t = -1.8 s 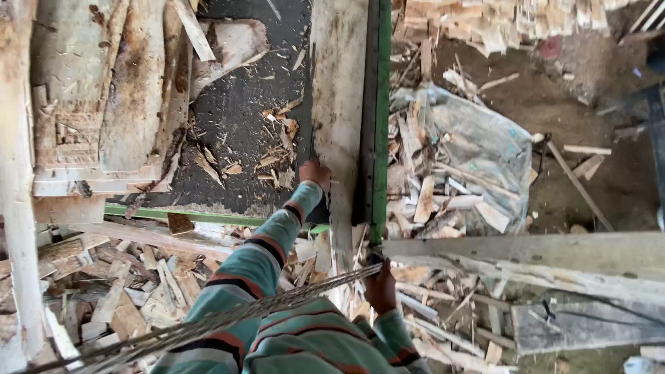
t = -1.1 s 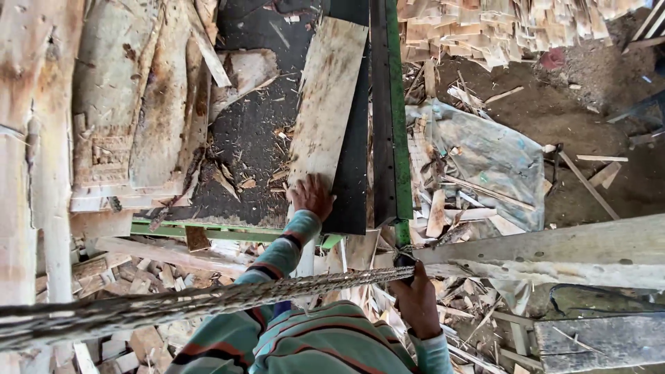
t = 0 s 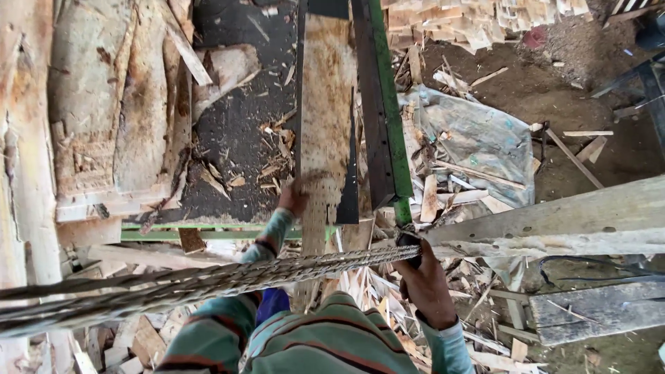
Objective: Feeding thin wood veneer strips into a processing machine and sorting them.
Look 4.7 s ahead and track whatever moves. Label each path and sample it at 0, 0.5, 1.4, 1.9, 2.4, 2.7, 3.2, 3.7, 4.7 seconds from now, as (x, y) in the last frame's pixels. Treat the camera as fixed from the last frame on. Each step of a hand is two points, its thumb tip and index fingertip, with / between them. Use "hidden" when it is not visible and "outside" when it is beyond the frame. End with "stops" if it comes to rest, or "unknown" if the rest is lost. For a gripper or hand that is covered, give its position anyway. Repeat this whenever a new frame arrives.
short mottled veneer strip: (327, 119) (335, 109) (333, 102) (321, 100) (275, 114) (226, 115) (269, 144) (258, 156) hidden
green cutter blade lever with black handle: (384, 109) (377, 115) (378, 114) (382, 109) (386, 108) (405, 103) (400, 111) (400, 111) (392, 117)
left hand: (309, 193)/(303, 174) (324, 181)/(312, 163) (314, 156)/(312, 154) (300, 147)/(306, 140) (247, 176)/(252, 170) (195, 253)/(203, 251) (175, 315)/(188, 304) (220, 203)/(243, 191) unknown
right hand: (396, 260)/(403, 244) (390, 255)/(395, 244) (380, 260)/(386, 250) (389, 254)/(395, 249) (394, 261)/(408, 241) (378, 283)/(398, 269) (320, 198)/(307, 195) (297, 198)/(294, 200) (414, 305)/(419, 297)

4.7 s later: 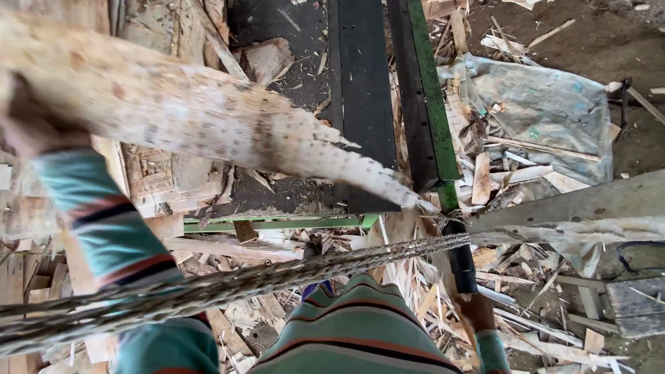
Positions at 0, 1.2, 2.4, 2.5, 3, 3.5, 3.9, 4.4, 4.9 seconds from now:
short mottled veneer strip: hidden (211, 158) (287, 146) (283, 147) (273, 150) (275, 145) (276, 153) (274, 151) (246, 162)
green cutter blade lever with black handle: (425, 93) (424, 88) (434, 91) (419, 100) (419, 96) (412, 102) (414, 87) (404, 108) (415, 106)
right hand: (454, 290)/(460, 281) (443, 231)/(447, 221) (453, 229)/(452, 215) (432, 235)/(435, 224) (431, 238)/(436, 223) (422, 237)/(434, 222) (437, 226)/(449, 211) (416, 238)/(422, 225) (420, 241)/(425, 232)

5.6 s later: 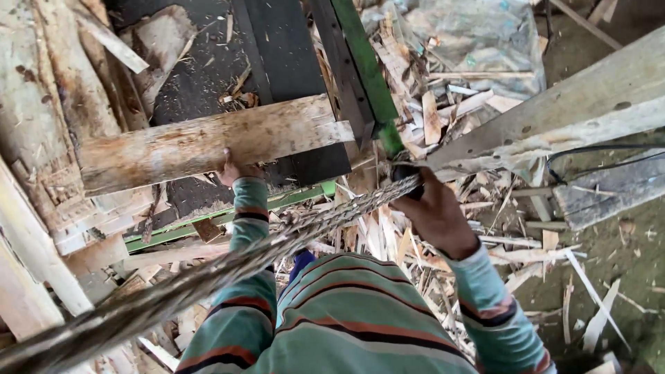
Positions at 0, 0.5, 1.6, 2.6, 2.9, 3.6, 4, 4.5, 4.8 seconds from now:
short mottled veneer strip: (213, 143) (222, 135) (188, 115) (238, 98) (229, 97) (150, 186) (197, 237) outside outside
green cutter blade lever with black handle: (353, 68) (349, 88) (344, 51) (365, 58) (363, 54) (287, 53) (225, 11) stops
left hand: (226, 148)/(218, 152) (224, 162)/(222, 160) (195, 141)/(194, 137) (214, 122)/(212, 124) (203, 128)/(211, 129) (217, 184)/(212, 179) (245, 207)/(243, 201) (88, 242)/(93, 234) outside
right hand: (392, 207)/(398, 181) (371, 210)/(381, 200) (402, 207)/(402, 188) (398, 208)/(408, 194) (394, 215)/(405, 204) (398, 191)/(384, 183) (349, 228)/(348, 212) (222, 221)/(219, 213) (47, 289)/(47, 265)

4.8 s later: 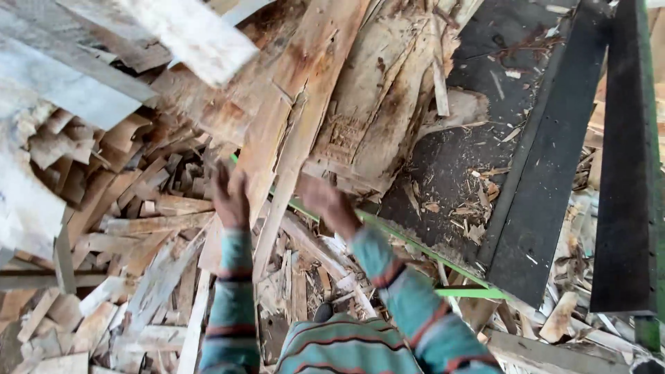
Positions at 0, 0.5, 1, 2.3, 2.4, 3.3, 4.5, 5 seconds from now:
long veneer strip with a split: (301, 99) (317, 96) (331, 103) (427, 123) (462, 135) (536, 231) (540, 214) (535, 206)
green cutter blade lever with black handle: (630, 171) (630, 171) (630, 171) (630, 171) (630, 171) (630, 171) outside (638, 228)
left hand: (240, 179)/(218, 164) (249, 200)/(225, 190) (255, 225)/(263, 218) (359, 248)/(363, 239) (386, 254)/(388, 237) (424, 308)/(429, 311) (453, 316)/(452, 304) (454, 307)/(448, 295)
right hand: (307, 200)/(309, 181) (344, 287)/(344, 281) (332, 246)/(330, 237) (386, 274)/(396, 258) (410, 282)/(424, 267) (485, 354)/(508, 345) outside outside

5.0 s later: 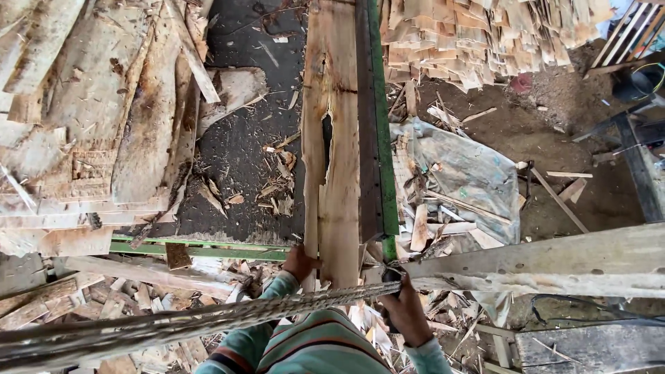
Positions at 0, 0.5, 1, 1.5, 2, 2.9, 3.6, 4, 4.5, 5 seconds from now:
long veneer strip with a split: (331, 140) (335, 118) (334, 121) (330, 120) (320, 146) (320, 155) (334, 140) (302, 151) (319, 152) (327, 153)
green cutter blade lever with black handle: (375, 130) (375, 131) (376, 139) (377, 136) (389, 145) (387, 135) stops
left hand: (321, 262)/(315, 254) (324, 221)/(315, 213) (324, 224)/(315, 216) (322, 223)/(312, 217) (298, 253)/(294, 249) (282, 260)/(277, 243) (331, 247)/(341, 241) (259, 257)/(277, 251) (300, 284)/(298, 261) (304, 281)/(296, 261)
right hand: (381, 291)/(387, 284) (379, 286)/(383, 281) (381, 291)/(387, 281) (392, 285)/(392, 282) (401, 287)/(401, 274) (347, 299)/(343, 288) (327, 272)/(331, 246) (318, 305)/(314, 277) (411, 308)/(417, 293) (404, 298)/(404, 278)

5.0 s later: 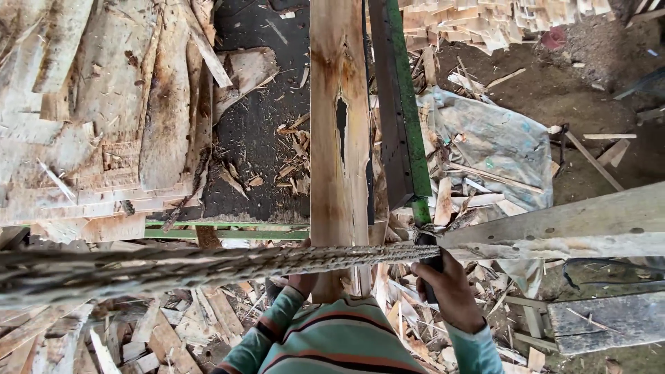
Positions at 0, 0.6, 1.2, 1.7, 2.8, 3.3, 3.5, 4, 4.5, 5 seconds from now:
long veneer strip with a split: (340, 130) (344, 117) (339, 123) (342, 115) (339, 96) (323, 130) (321, 145) (310, 145) stops
green cutter blade lever with black handle: (401, 109) (398, 102) (391, 107) (389, 113) (392, 117) (399, 123) (407, 127) stops
left hand: (320, 257)/(312, 237) (325, 227)/(322, 213) (330, 236)/(324, 221) (327, 232)/(319, 213) (321, 191)/(320, 176) (292, 240)/(293, 227) (291, 261)/(291, 243) (270, 267)/(271, 248) (270, 268)/(267, 253) (273, 265)/(271, 253)
right hand: (416, 268)/(417, 249) (411, 258)/(415, 240) (407, 250)/(417, 240) (401, 272)/(416, 255) (405, 264)/(411, 253) (424, 259)/(412, 243) (365, 248)/(367, 237) (338, 179)/(349, 169) (339, 173)/(343, 169) (339, 174)/(341, 168)

